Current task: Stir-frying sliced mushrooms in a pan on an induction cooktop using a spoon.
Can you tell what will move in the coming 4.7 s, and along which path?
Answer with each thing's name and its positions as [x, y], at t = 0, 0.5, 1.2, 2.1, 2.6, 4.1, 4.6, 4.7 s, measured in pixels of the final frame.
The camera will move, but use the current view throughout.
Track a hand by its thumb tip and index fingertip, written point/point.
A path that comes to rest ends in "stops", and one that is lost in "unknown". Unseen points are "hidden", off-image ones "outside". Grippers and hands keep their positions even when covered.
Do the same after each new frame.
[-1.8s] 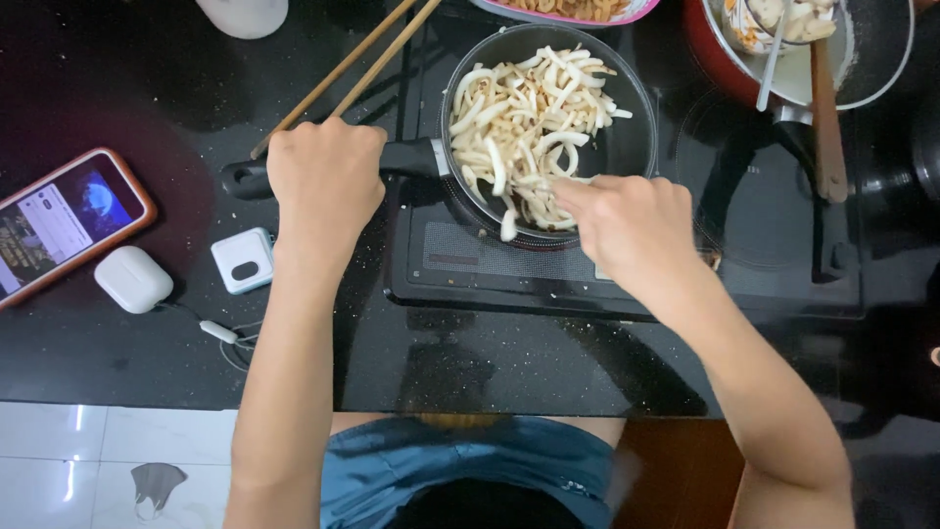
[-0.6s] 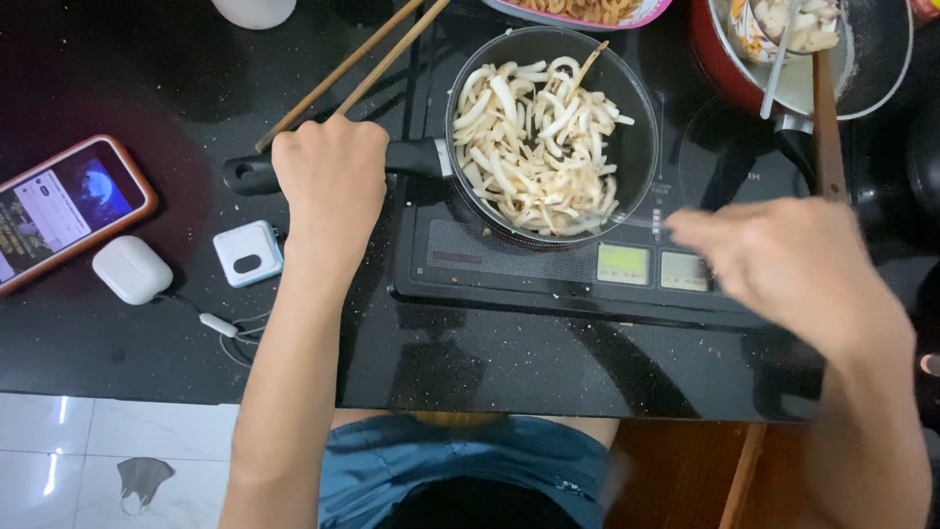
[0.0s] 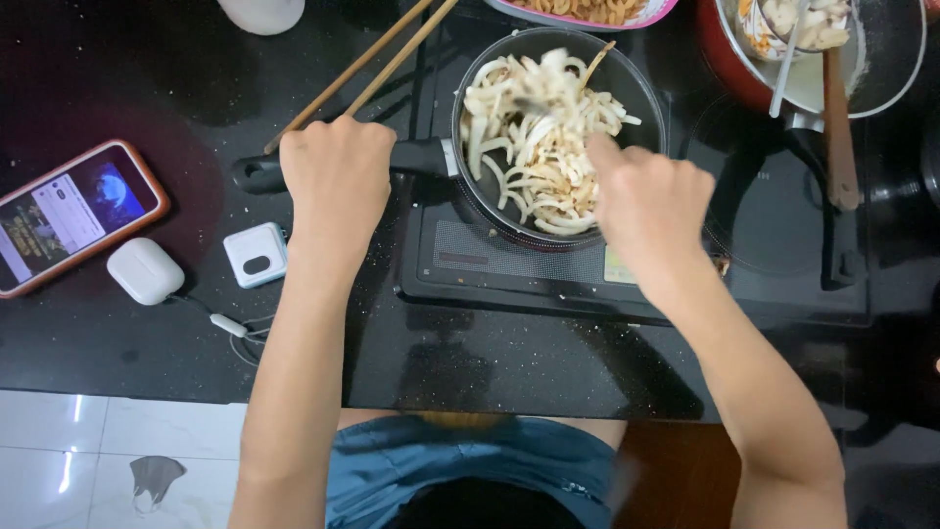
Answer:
metal spoon: [551, 118] [540, 153] hidden [539, 124] [522, 197] [548, 194] [635, 125] [647, 160]
right hand: [603, 168]/[597, 166] [595, 185]/[579, 175] [583, 203]/[569, 198] [589, 180]/[599, 193] [581, 231]/[568, 222] [598, 223]/[574, 215] [680, 166]/[683, 185] [686, 185]/[683, 180]

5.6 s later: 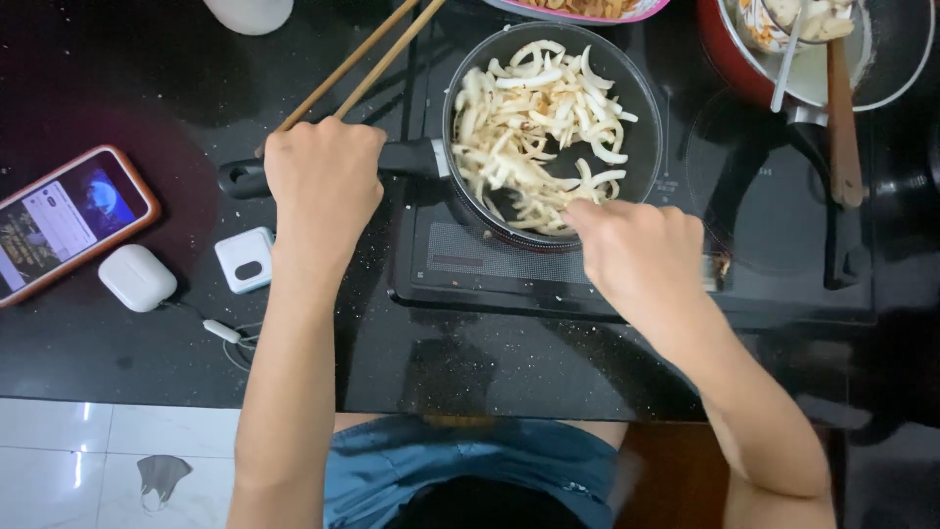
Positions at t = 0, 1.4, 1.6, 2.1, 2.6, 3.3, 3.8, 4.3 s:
metal spoon: [540, 197] [546, 157] [556, 115] [594, 178] [549, 166] [576, 200] [576, 200] [562, 194]
right hand: [585, 221]/[577, 227] [631, 190]/[602, 202] [635, 152]/[623, 165] [663, 197]/[632, 207] [611, 197]/[603, 196] [682, 236]/[683, 225] [591, 293]/[591, 283] [591, 211]/[603, 190]

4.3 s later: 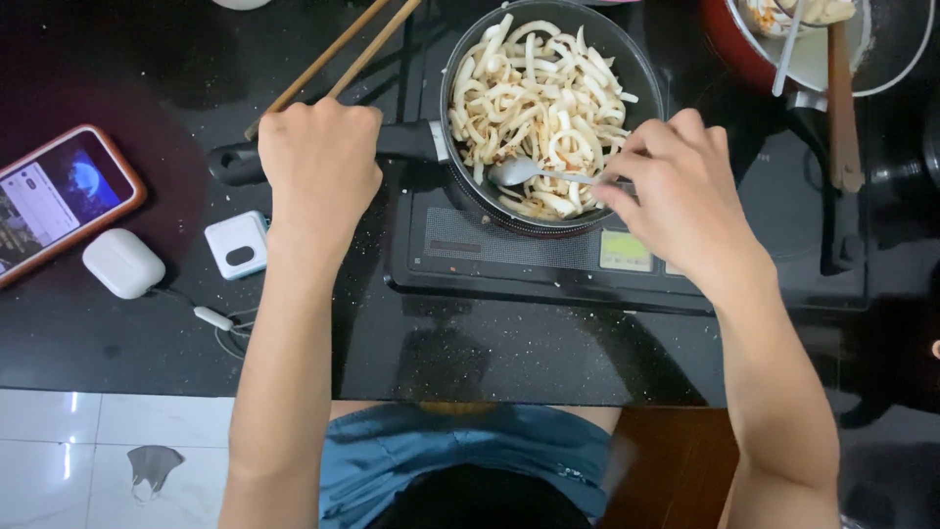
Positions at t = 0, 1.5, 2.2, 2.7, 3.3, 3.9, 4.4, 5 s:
metal spoon: [566, 176] [610, 209] [639, 184] [575, 107] [605, 159] [541, 125] [565, 91] [570, 66]
left hand: [345, 137]/[357, 139] [337, 143]/[356, 152] [335, 145]/[355, 156] [337, 145]/[344, 153] [336, 142]/[346, 148] [336, 148]/[345, 152] [334, 145]/[343, 152] [341, 143]/[356, 150]
right hand: [594, 195]/[607, 174] [711, 217]/[656, 238] [725, 193]/[710, 225] [631, 132]/[624, 140] [647, 191]/[647, 200] [599, 165]/[587, 163] [608, 144]/[608, 144] [633, 108]/[612, 89]

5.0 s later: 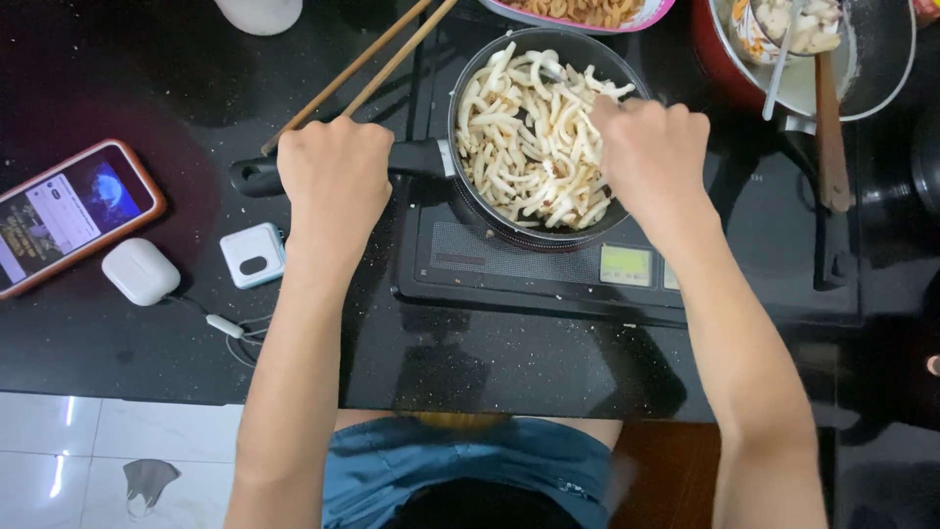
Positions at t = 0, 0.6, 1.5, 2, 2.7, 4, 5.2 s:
metal spoon: [573, 88] [625, 103] [555, 213] [561, 101] [605, 220] [578, 164] [582, 157]
right hand: [632, 128]/[612, 110] [667, 131]/[659, 132] [599, 227]/[576, 217] [589, 131]/[591, 139] [689, 230]/[636, 233] [628, 210]/[618, 214] [628, 194]/[611, 200]

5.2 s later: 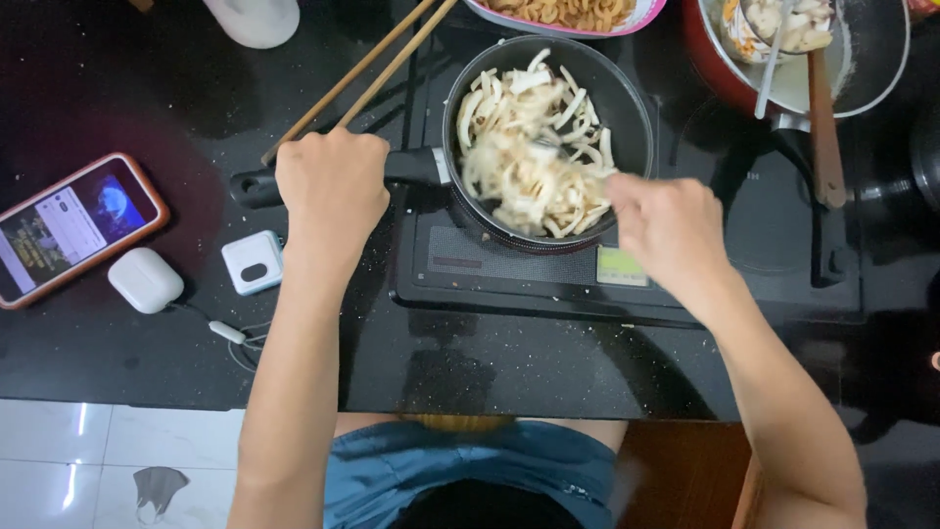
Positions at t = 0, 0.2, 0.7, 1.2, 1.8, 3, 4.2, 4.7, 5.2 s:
metal spoon: [573, 159] [586, 174] [540, 163] [586, 124] [571, 218] [599, 222] [561, 170] [534, 150] [608, 79]
left hand: [351, 169]/[359, 173] [368, 166]/[370, 161] [346, 167]/[354, 176] [348, 171]/[355, 178] [362, 158]/[366, 162] [357, 156]/[371, 176] [362, 152]/[368, 173] [361, 149]/[369, 175] [369, 164]/[379, 172]
right hand: [619, 194]/[603, 200] [636, 203]/[622, 195] [587, 198]/[576, 193] [621, 165]/[629, 188] [622, 234]/[642, 258] [655, 236]/[630, 224] [624, 199]/[603, 198] [588, 180]/[594, 188] [660, 116]/[654, 146]

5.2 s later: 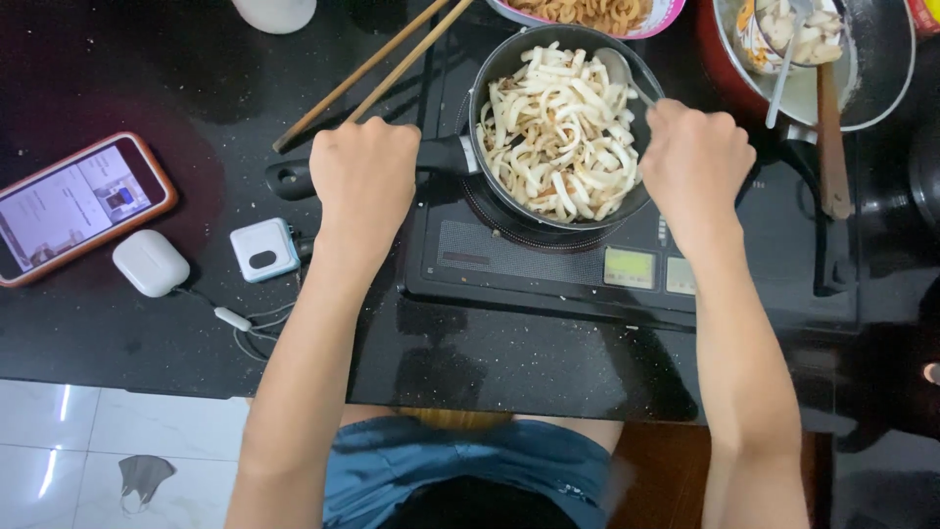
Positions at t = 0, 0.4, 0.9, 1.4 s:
metal spoon: [629, 82] [561, 124] [529, 140] [584, 72]
right hand: [678, 121]/[671, 151] [606, 160]/[589, 157] [584, 182]/[577, 173] [643, 134]/[642, 146]

